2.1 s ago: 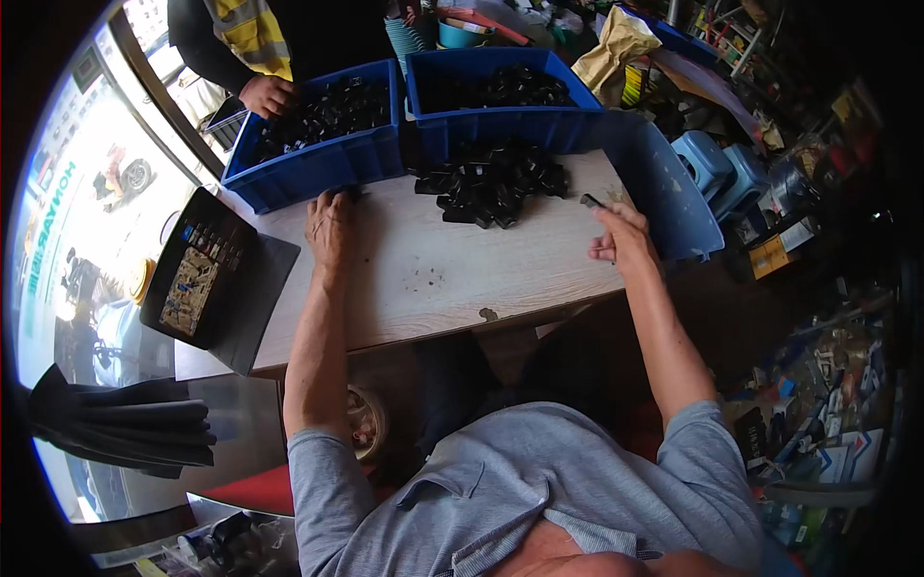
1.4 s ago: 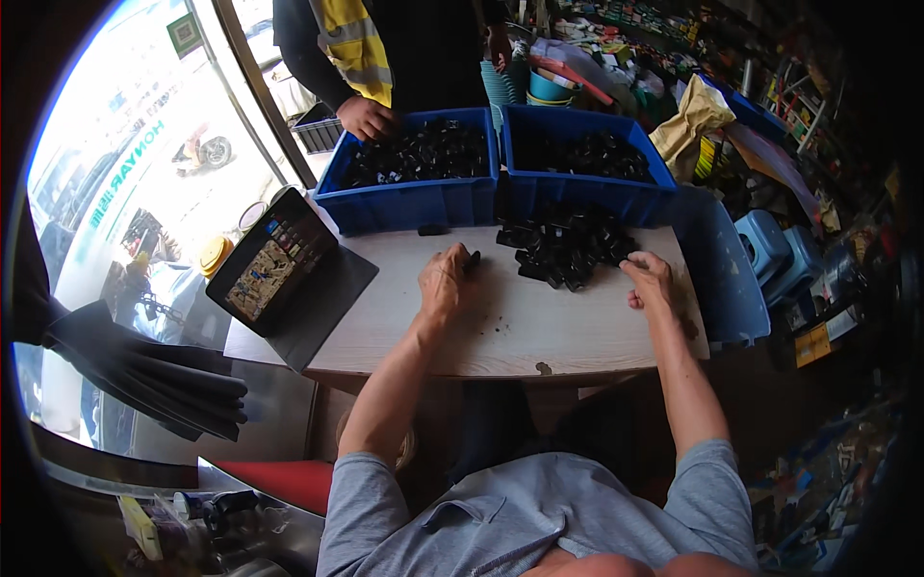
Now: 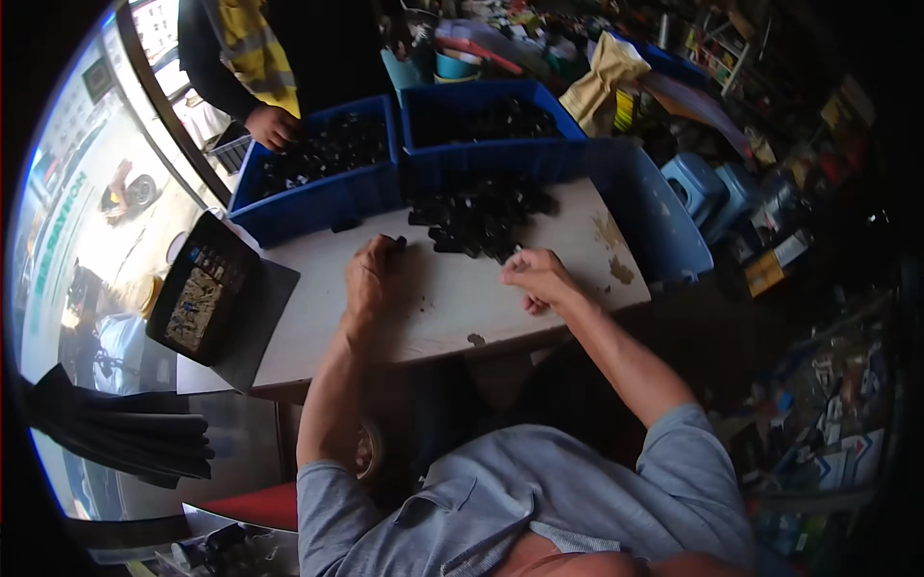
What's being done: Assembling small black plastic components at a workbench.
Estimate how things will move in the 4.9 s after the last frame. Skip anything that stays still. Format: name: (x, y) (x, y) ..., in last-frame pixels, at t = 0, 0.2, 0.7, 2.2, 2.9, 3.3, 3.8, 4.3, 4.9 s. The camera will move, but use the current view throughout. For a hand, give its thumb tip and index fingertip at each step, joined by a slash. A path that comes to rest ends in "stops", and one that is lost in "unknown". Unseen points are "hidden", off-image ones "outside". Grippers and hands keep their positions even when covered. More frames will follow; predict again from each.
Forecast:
small black plastic part: (397, 244) (411, 239) (405, 244) hidden hidden (571, 235) hidden hidden hidden
small black plastic clip: hidden (522, 258) (522, 258) (522, 274) (520, 274) (577, 239) hidden hidden hidden
small black plastic part: (345, 224) (345, 224) (345, 224) (345, 224) (345, 224) (360, 227) (379, 231) (385, 232) (432, 266)
left hand: (400, 255)/(396, 247) (406, 246)/(407, 238) (406, 250)/(406, 239) (498, 295)/(515, 267) (495, 295)/(509, 266) (362, 227)/(359, 208) (375, 233)/(374, 236) (379, 245)/(383, 225) (432, 274)/(431, 255)
right hand: (504, 273)/(510, 272) (524, 267)/(528, 251) (521, 269)/(526, 256) (520, 288)/(511, 273) (515, 285)/(514, 274) (570, 251)/(576, 246) (530, 255)/(535, 241) (512, 256)/(518, 249) (518, 272)/(525, 255)

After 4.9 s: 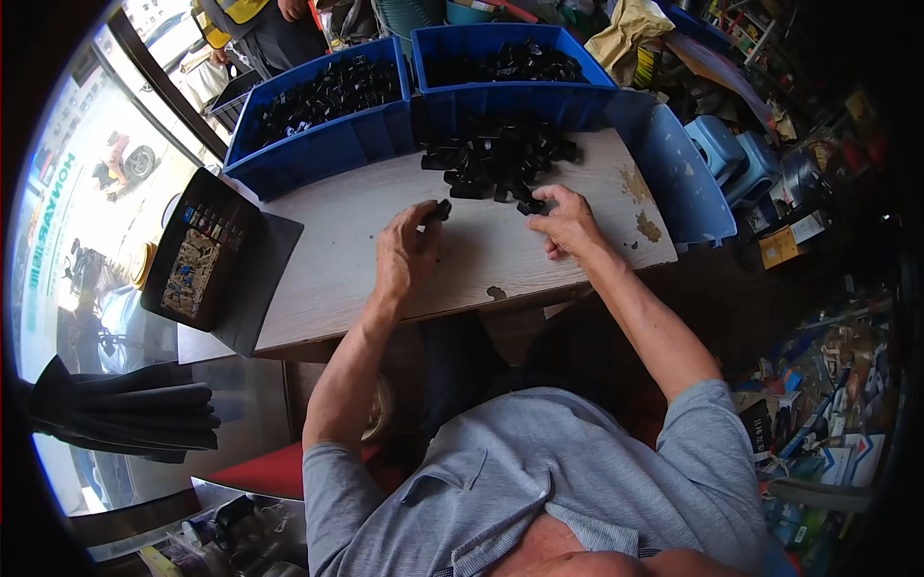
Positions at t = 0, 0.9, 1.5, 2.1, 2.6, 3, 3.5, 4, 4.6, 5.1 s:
small black plastic part: (436, 213) (509, 209) hidden hidden (607, 192) hidden hidden hidden hidden hidden
small black plastic clip: (534, 208) (533, 214) (536, 219) (532, 220) (613, 196) hidden hidden hidden hidden hidden
pile of black plastic clips: (500, 157) (500, 157) (500, 157) (500, 157) (500, 157) (500, 157) (500, 157) (507, 156) (522, 154) (528, 154)
left hand: (435, 222)/(434, 202) (495, 218)/(499, 198) (511, 230)/(531, 210) (506, 243)/(518, 210) (374, 162)/(347, 126) (361, 146)/(334, 109) (372, 149)/(340, 113) (493, 202)/(464, 148) (508, 191)/(488, 147) (505, 185)/(486, 146)
right hand: (529, 219)/(536, 200) (531, 228)/(532, 212) (530, 231)/(526, 216) (528, 232)/(525, 220) (614, 199)/(617, 201) (655, 178)/(655, 180) (578, 194)/(582, 195) (538, 200)/(549, 186) (537, 198)/(545, 188) (550, 196)/(555, 191)

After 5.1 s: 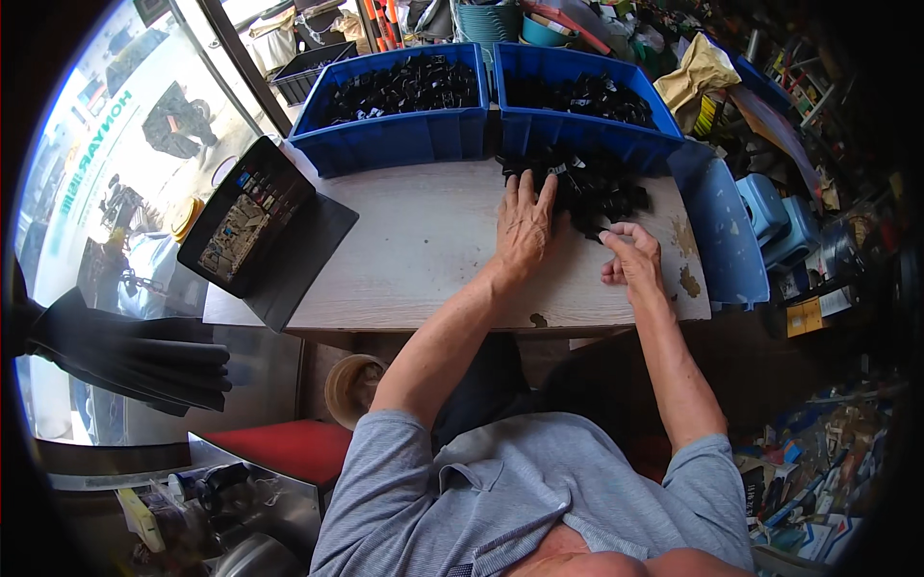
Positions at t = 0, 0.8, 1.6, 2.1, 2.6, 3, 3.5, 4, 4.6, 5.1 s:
handful of black plastic parts: hidden hidden hidden hidden hidden (445, 87) (428, 59) (381, 135) (424, 169) (434, 146)
left hand: (561, 214)/(550, 173) (469, 106)/(451, 66) (459, 110)/(452, 80) (451, 110)/(448, 88) (450, 110)/(446, 90) (449, 95)/(443, 81) (438, 76)/(425, 60) (394, 146)/(376, 125) (432, 189)/(408, 153) (450, 103)/(429, 65)
right hand: (602, 234)/(608, 229) (487, 222)/(492, 220) (489, 211)/(490, 209) (488, 210)/(488, 207) (487, 210)/(488, 208) (488, 210)/(488, 208) (485, 212)/(484, 212) stops

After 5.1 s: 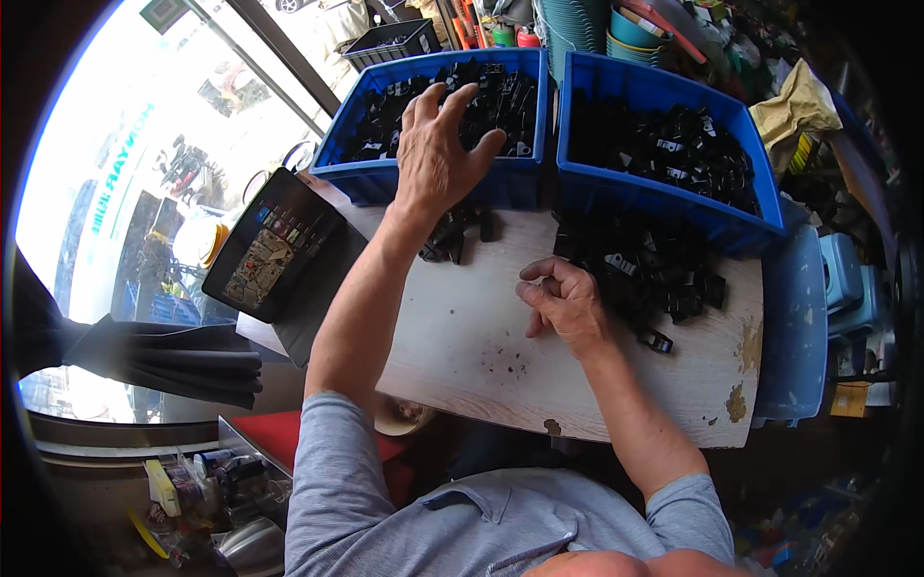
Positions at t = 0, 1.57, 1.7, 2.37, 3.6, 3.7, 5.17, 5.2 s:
handful of black plastic parts: hidden hidden hidden (513, 109) (464, 75) (456, 73) hidden hidden
left hand: (498, 138)/(472, 85) (515, 115)/(501, 90) (516, 115)/(503, 93) (516, 114)/(509, 92) (488, 90)/(472, 71) (479, 88)/(462, 69) (429, 152)/(391, 116) (425, 140)/(384, 104)

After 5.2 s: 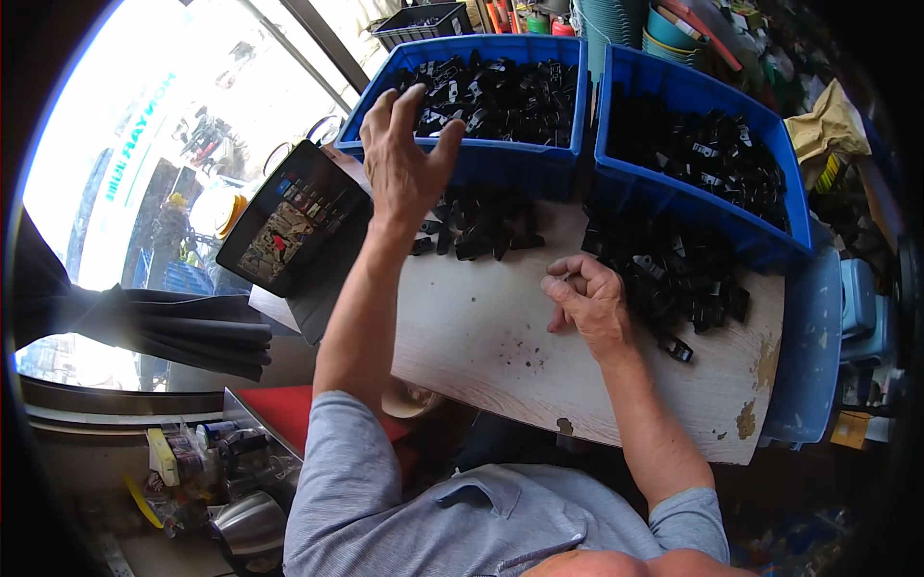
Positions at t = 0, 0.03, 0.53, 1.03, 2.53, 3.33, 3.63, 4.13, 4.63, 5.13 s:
handful of black plastic parts: hidden hidden hidden (459, 81) (430, 55) (460, 199) (456, 202) hidden hidden hidden
left hand: (462, 134)/(424, 94) (458, 121)/(417, 82) (466, 96)/(436, 67) (472, 102)/(455, 67) (454, 64)/(438, 46) (472, 195)/(454, 168) (479, 195)/(451, 164) (457, 122)/(430, 80) (484, 123)/(487, 91) (479, 125)/(484, 100)

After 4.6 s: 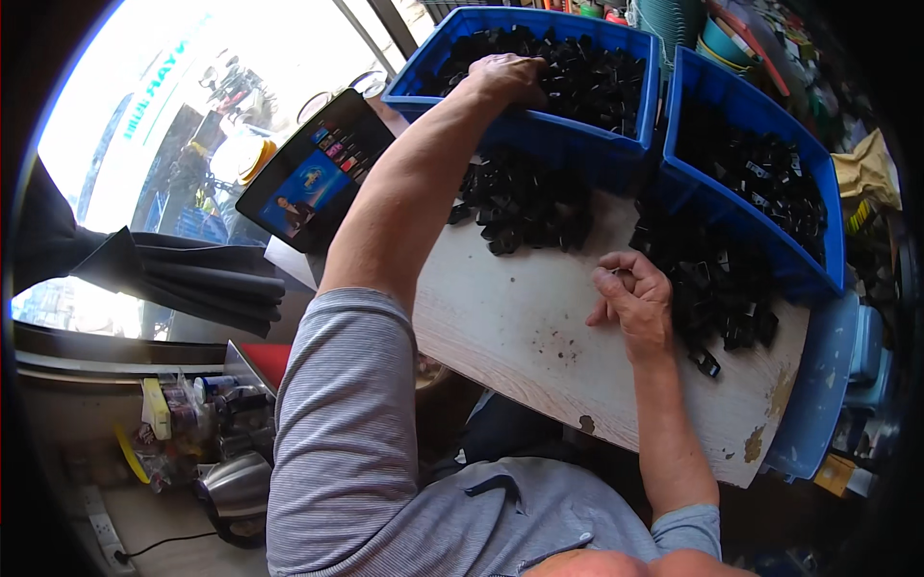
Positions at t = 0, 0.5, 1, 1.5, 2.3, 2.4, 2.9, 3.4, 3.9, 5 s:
handful of black plastic parts: hidden (540, 82) (531, 57) (485, 44) (490, 175) hidden hidden hidden hidden hidden
handful of black plastic parts: hidden hidden hidden hidden hidden hidden hidden hidden (577, 79) (516, 195)
left hand: (538, 101)/(544, 69) (533, 101)/(539, 77) (540, 77)/(537, 56) (512, 54)/(493, 33) (511, 172)/(490, 137) (514, 164)/(495, 129) (594, 118)/(584, 65) (579, 118)/(589, 75) (582, 100)/(574, 57) (525, 202)/(518, 157)

